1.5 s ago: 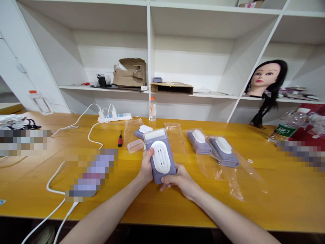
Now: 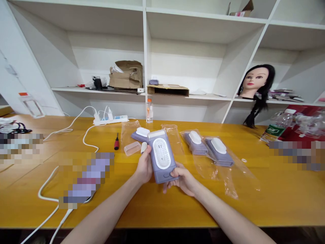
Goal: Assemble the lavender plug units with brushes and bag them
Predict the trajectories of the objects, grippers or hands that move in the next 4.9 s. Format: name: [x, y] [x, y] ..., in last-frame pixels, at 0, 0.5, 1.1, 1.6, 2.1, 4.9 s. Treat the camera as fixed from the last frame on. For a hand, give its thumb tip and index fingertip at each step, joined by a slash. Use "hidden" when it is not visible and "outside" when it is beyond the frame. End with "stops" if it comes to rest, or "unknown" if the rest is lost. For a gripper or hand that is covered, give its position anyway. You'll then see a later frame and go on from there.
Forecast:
lavender plastic unit body: [162, 159] [157, 164] [160, 183] [158, 180] [151, 159] hidden
white oval brush: [161, 153] [159, 156] [165, 175] [162, 173] [152, 149] hidden
clear plastic cap: [157, 134] [164, 137] [179, 159] [179, 157] [172, 167] [169, 169]
small white roller: [157, 135] [164, 137] [171, 149] [178, 159] [160, 138] [181, 158]
left hand: [151, 143]/[160, 140] [155, 145]/[168, 152] [166, 159]/[175, 173] [163, 158]/[172, 170] [149, 142]/[162, 145] unknown
right hand: [172, 175]/[165, 167] [180, 152]/[175, 166] [176, 153]/[171, 154] [180, 148]/[174, 149] [169, 171]/[173, 163] [182, 156]/[183, 158]

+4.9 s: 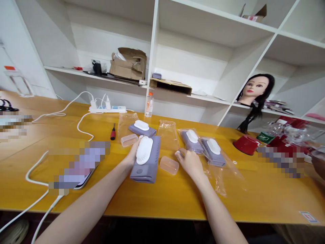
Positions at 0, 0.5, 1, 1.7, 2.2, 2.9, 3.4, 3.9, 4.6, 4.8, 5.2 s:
lavender plastic unit body: hidden [150, 164] [152, 154] [153, 153] [162, 143] [154, 144] [160, 155] [157, 150] [155, 136] [154, 133] [151, 134]
white oval brush: hidden [150, 155] [147, 149] [150, 154] [153, 147] [143, 145] hidden hidden [161, 128] [161, 126] [158, 127]
small white roller: [178, 155] [177, 155] [184, 161] stops
right hand: [178, 153]/[179, 155] [179, 152]/[180, 153] [159, 169]/[164, 152] [153, 176]/[156, 165] [161, 162]/[168, 158] [164, 160]/[169, 150] [162, 177]/[155, 167] [156, 172]/[157, 161] [157, 154]/[163, 149] [158, 150]/[162, 145] [156, 153]/[159, 147]

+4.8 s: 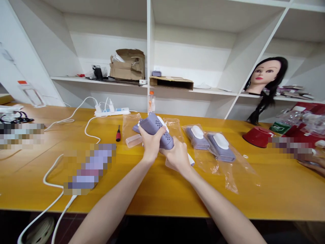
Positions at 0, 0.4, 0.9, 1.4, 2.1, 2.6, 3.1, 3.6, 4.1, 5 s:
lavender plastic unit body: [157, 131] [154, 133] [156, 133] [157, 133] [155, 134] [154, 137] [153, 136] [154, 135] [155, 136] [177, 138]
white oval brush: [163, 124] [160, 126] [162, 125] [166, 126] [164, 128] [162, 129] [161, 129] [162, 129] [162, 128] [190, 136]
left hand: [163, 126]/[148, 122] [156, 124]/[147, 123] [158, 128]/[148, 122] [166, 133]/[154, 121] [164, 133]/[158, 125] [161, 136]/[156, 129] [160, 135]/[157, 131] [161, 133]/[158, 128] [159, 130]/[157, 125] [175, 164]/[172, 123]
right hand: [162, 148]/[166, 143] [160, 152]/[164, 145] [159, 152]/[166, 143] [160, 153]/[162, 141] [162, 153]/[163, 139] [158, 156]/[162, 139] [157, 156]/[161, 139] [158, 156]/[161, 143] [156, 156]/[163, 135] [168, 152]/[168, 142]

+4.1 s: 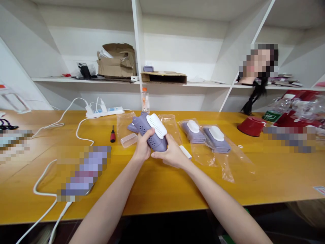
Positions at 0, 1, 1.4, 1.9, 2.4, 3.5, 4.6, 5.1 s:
lavender plastic unit body: [150, 134] [172, 135] [164, 136] [165, 138] [167, 137] [165, 140] [159, 143] [158, 143]
white oval brush: [157, 125] [185, 131] [169, 132] [167, 132] [168, 132] [165, 135] [162, 142] [162, 143]
left hand: [153, 128]/[151, 123] [169, 163]/[165, 119] [156, 135]/[156, 123] [159, 138]/[158, 124] [160, 136]/[158, 125] [157, 136]/[159, 128] [154, 134]/[161, 131] [153, 134]/[160, 129]
right hand: [152, 155]/[158, 133] [164, 149]/[164, 140] [173, 146]/[170, 125] [173, 149]/[171, 124] [173, 145]/[172, 125] [172, 146]/[170, 127] [167, 149]/[165, 137] [164, 148]/[161, 139]

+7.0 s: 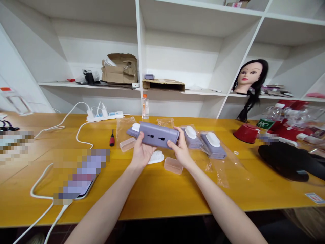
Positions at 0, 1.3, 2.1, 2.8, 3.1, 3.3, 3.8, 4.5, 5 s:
lavender plastic unit body: [159, 136] [150, 138] [155, 140] [157, 141] [154, 140] [153, 139] [150, 138] [150, 139] [152, 137]
left hand: [141, 130]/[148, 127] [153, 136]/[154, 133] [156, 136]/[154, 133] [159, 139]/[154, 133] [153, 132]/[153, 132] [152, 131]/[151, 131] [151, 131]/[148, 130] [153, 133]/[153, 133] [155, 135]/[153, 133]
right hand: [168, 141]/[174, 128] [170, 148]/[164, 138] [160, 159]/[159, 149] [157, 162]/[159, 153] [156, 164]/[155, 152] [155, 162]/[155, 152] [151, 160]/[163, 139] [152, 160]/[162, 144] [155, 155]/[165, 140]

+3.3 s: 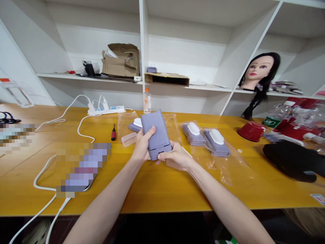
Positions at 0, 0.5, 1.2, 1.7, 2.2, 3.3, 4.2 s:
lavender plastic unit body: [156, 135] [153, 133] [153, 134] [155, 132] [151, 131] [151, 136] [157, 134]
left hand: [155, 126]/[154, 126] [154, 127]/[151, 126] [156, 129]/[156, 128] [158, 130]/[156, 128] [147, 127]/[147, 122] [152, 126]/[154, 126] [161, 131]/[153, 126]
right hand: [158, 158]/[157, 148] [154, 156]/[166, 135] [154, 156]/[165, 141] [158, 151]/[168, 136] [158, 147]/[163, 132] [154, 159]/[160, 139] [159, 155]/[160, 145]

